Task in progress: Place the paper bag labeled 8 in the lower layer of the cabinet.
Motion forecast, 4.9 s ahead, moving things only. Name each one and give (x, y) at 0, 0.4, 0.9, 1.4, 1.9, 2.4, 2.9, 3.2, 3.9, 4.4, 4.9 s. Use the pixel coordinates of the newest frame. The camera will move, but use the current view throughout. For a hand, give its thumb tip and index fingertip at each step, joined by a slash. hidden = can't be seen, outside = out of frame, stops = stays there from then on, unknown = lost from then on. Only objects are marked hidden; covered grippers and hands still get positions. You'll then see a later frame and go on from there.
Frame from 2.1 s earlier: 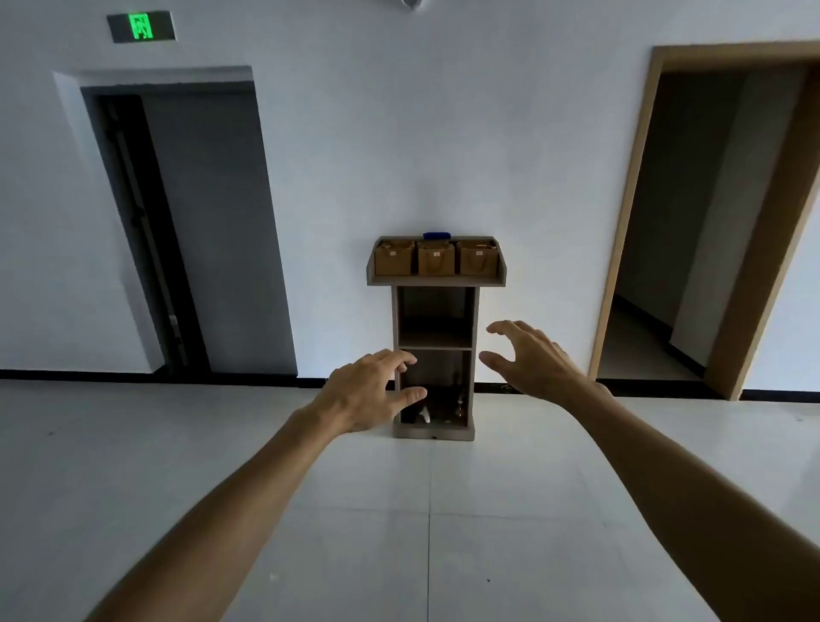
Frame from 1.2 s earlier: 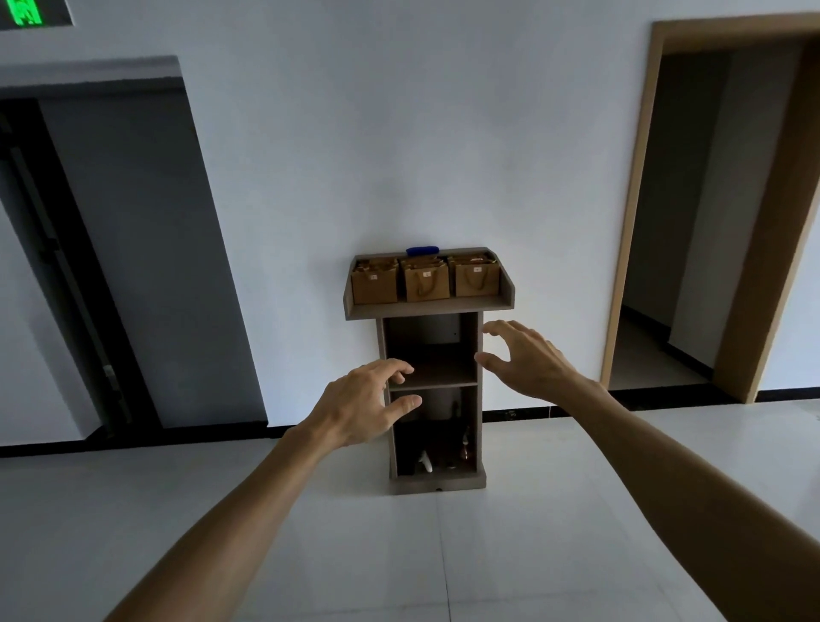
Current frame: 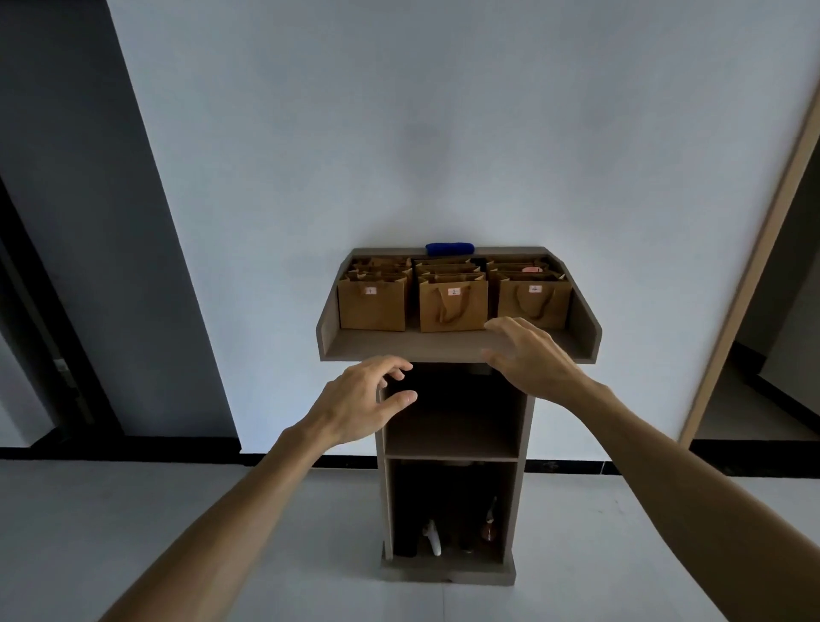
left hand: (413, 392)/(410, 367) (406, 329)/(407, 316) (395, 300)/(397, 290) (368, 282)/(367, 272) (364, 283)/(368, 281) (362, 271)/(364, 267) (358, 281)/(360, 281) (359, 279)/(362, 279) (368, 277)/(370, 281) (360, 275)/(364, 277) (360, 273)/(365, 272)
right hand: (480, 351)/(486, 323) (453, 309)/(456, 291) (436, 283)/(435, 274) (402, 275)/(399, 271) (391, 278)/(390, 282) (393, 282)/(391, 286) (393, 295)/(392, 298) (390, 288)/(392, 293) (396, 276)/(395, 276) (396, 283)/(392, 283) (394, 284)/(395, 280)

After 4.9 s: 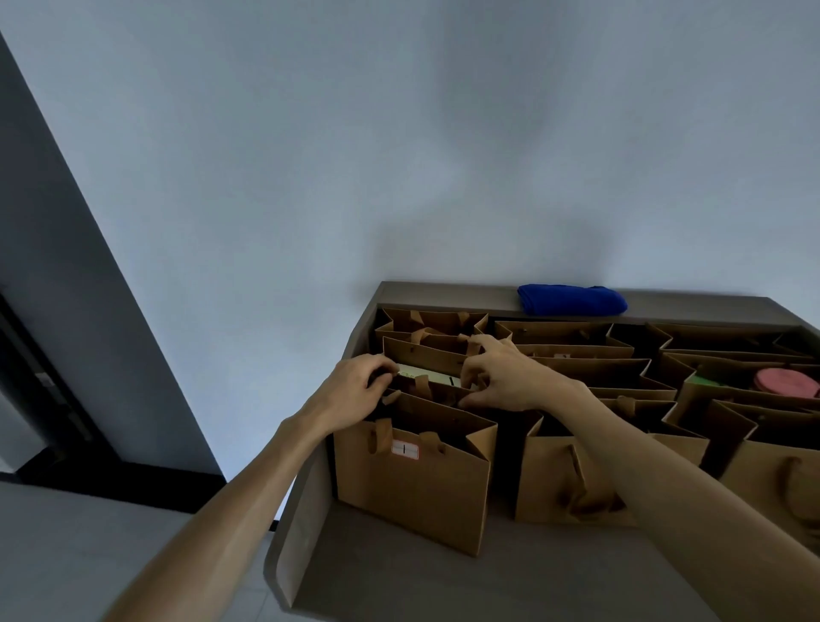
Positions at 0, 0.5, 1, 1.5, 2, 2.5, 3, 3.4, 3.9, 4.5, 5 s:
brown paper bag labeled 8: (427, 382) (420, 381) (437, 335) (450, 316) (563, 351) outside outside outside outside outside outside
left hand: (387, 372)/(398, 364) (380, 365)/(385, 350) (389, 326)/(353, 301) (374, 293)/(390, 299) (453, 324)/(469, 317) (617, 435)/(676, 450) outside outside outside outside outside
right hand: (461, 404)/(463, 390) (459, 381)/(460, 391) (481, 312)/(483, 328) (502, 291)/(499, 297) (646, 326)/(686, 257) outside outside outside outside outside outside

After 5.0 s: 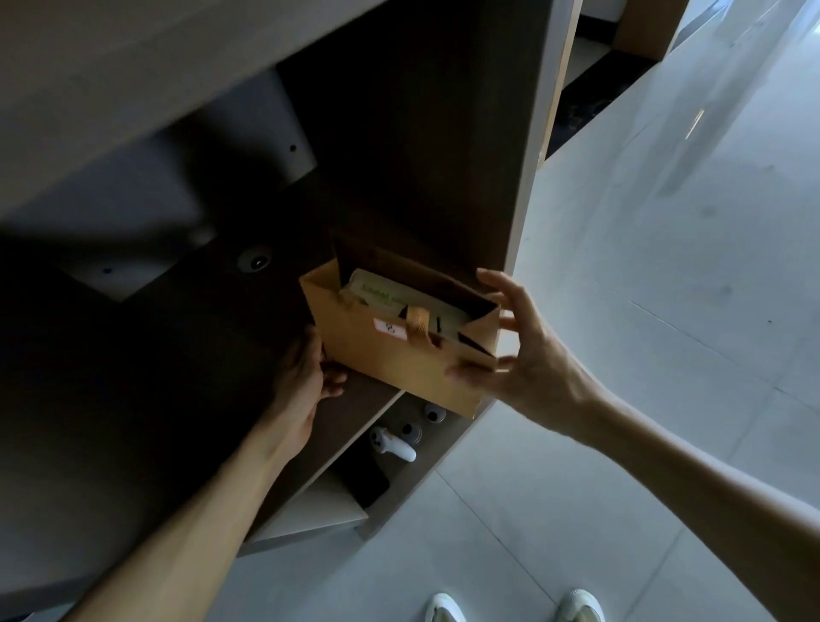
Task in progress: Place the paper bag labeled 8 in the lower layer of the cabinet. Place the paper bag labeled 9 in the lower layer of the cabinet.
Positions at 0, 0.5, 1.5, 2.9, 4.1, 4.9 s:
brown paper bag labeled 8: (400, 333) (408, 310) (439, 234) (439, 234) hidden hidden
left hand: (315, 327)/(322, 326) (344, 319)/(352, 319) (388, 283)/(395, 277) unknown
right hand: (451, 378)/(476, 276) (454, 375)/(469, 337) (482, 286)/(488, 276) unknown

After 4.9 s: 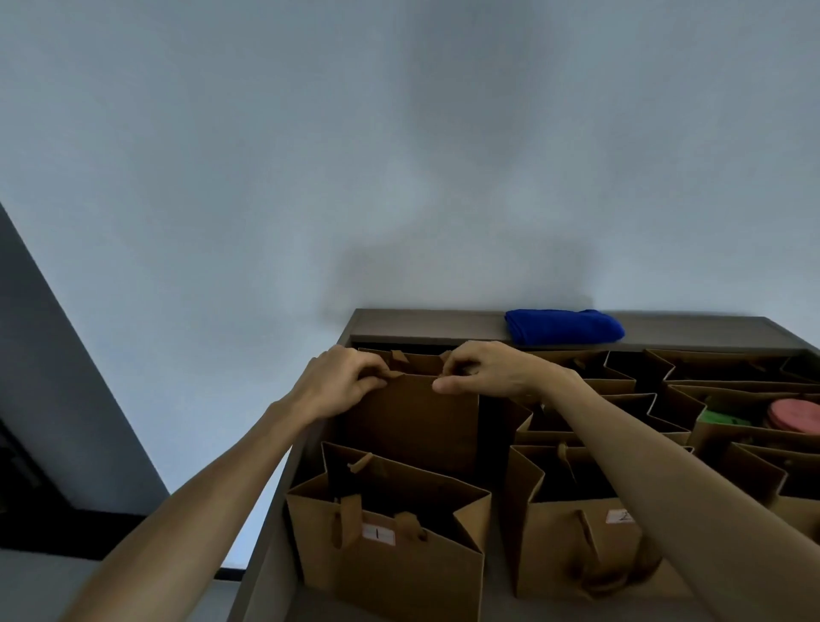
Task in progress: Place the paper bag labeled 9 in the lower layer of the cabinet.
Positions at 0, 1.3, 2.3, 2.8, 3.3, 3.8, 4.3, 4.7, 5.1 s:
brown paper bag labeled 9: (413, 413) (439, 311) (727, 399) (670, 387) (665, 444) (577, 401) (694, 488) outside hidden
left hand: (384, 377)/(394, 369) (371, 301)/(371, 287) (484, 377)/(520, 373) (479, 389)/(493, 358) (570, 458)/(447, 319) (451, 424)/(397, 340) (534, 497)/(456, 371) outside/(581, 500) outside
right hand: (433, 382)/(439, 380) (522, 308)/(541, 266) outside (717, 137)/(753, 265) (495, 195)/(559, 293) (671, 228)/(644, 219) (751, 339)/(687, 312) outside outside

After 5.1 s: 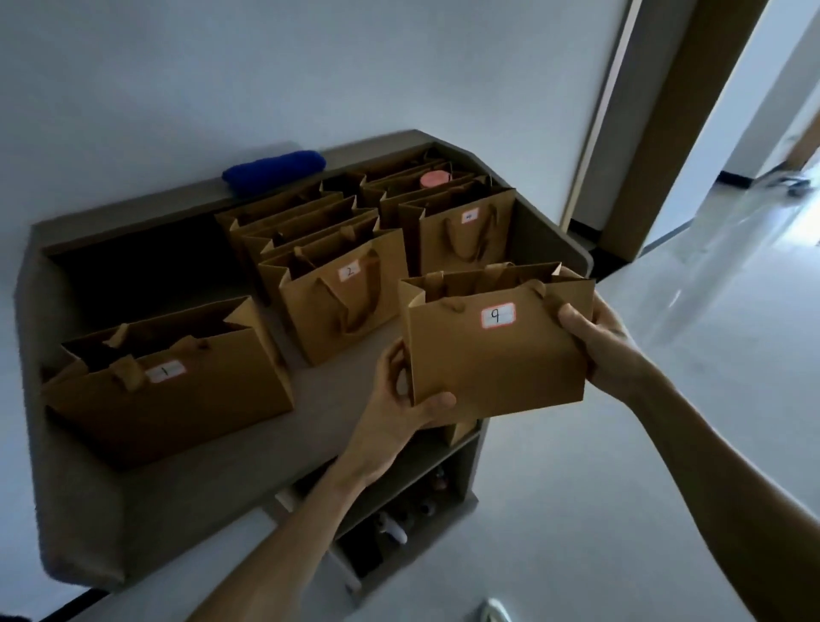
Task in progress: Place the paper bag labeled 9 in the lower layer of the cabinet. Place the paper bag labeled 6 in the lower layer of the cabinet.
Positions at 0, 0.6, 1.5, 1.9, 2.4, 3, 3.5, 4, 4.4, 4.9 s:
brown paper bag labeled 9: (497, 346) (496, 461) (429, 450) (423, 439) (428, 425) (428, 425) (428, 425) (428, 425) (428, 425) hidden
brown paper bag labeled 2: (343, 292) (343, 292) (343, 292) (343, 292) (343, 292) (343, 292) (343, 292) (343, 292) (355, 286) (384, 310)
brown paper bag labeled 3: (307, 231) (307, 231) (307, 231) (307, 231) (307, 231) (307, 231) (307, 231) (307, 231) (307, 231) (323, 245)
left hand: (461, 401)/(418, 334) (459, 503)/(439, 458) (385, 447)/(376, 428) (379, 441)/(380, 434) (383, 423)/(385, 412) (416, 449)/(420, 452) (419, 395)/(426, 395) (352, 249)/(354, 238) (342, 270)/(333, 255) (362, 289)/(366, 276)
right hand: (556, 306)/(546, 279) (528, 465)/(531, 421) (438, 466)/(460, 428) (454, 462)/(447, 458) (448, 448)/(440, 439) (466, 429)/(465, 422) (483, 328)/(483, 325) (422, 193)/(417, 192) (369, 190)/(363, 188) (351, 183)/(345, 183)

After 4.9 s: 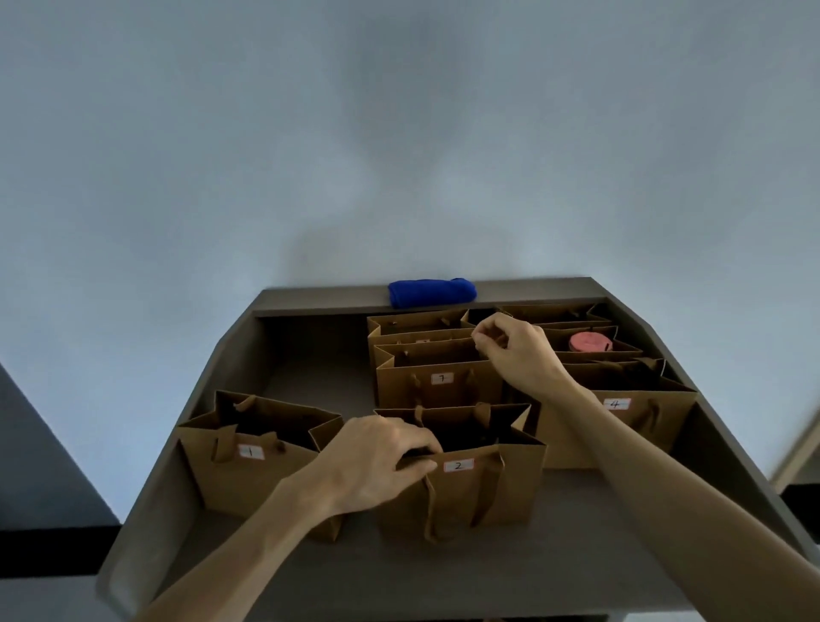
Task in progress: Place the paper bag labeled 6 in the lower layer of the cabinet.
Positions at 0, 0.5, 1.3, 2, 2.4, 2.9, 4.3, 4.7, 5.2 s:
brown paper bag labeled 6: (583, 345) (583, 345) (583, 345) (583, 345) (583, 345) (583, 345) (583, 361) (576, 365) (579, 342)
brown paper bag labeled 2: (461, 481) (451, 466) stops
brown paper bag labeled 4: (618, 418) (618, 418) (618, 418) (618, 418) (618, 418) (601, 420) (624, 449) stops
left hand: (436, 456)/(449, 440) (416, 360)/(422, 353) (406, 346)/(411, 344) (391, 351)/(391, 358) (393, 332)/(394, 334) (504, 341)/(508, 341) (549, 380)/(557, 371) (547, 379)/(556, 369) (539, 317)/(550, 299)
right hand: (478, 335)/(473, 333) (464, 367)/(457, 365) (466, 321)/(458, 315) (461, 349)/(477, 364) (467, 334)/(469, 347) (603, 351)/(598, 356) (618, 368)/(613, 327) (614, 378)/(579, 339) (605, 350)/(593, 312)

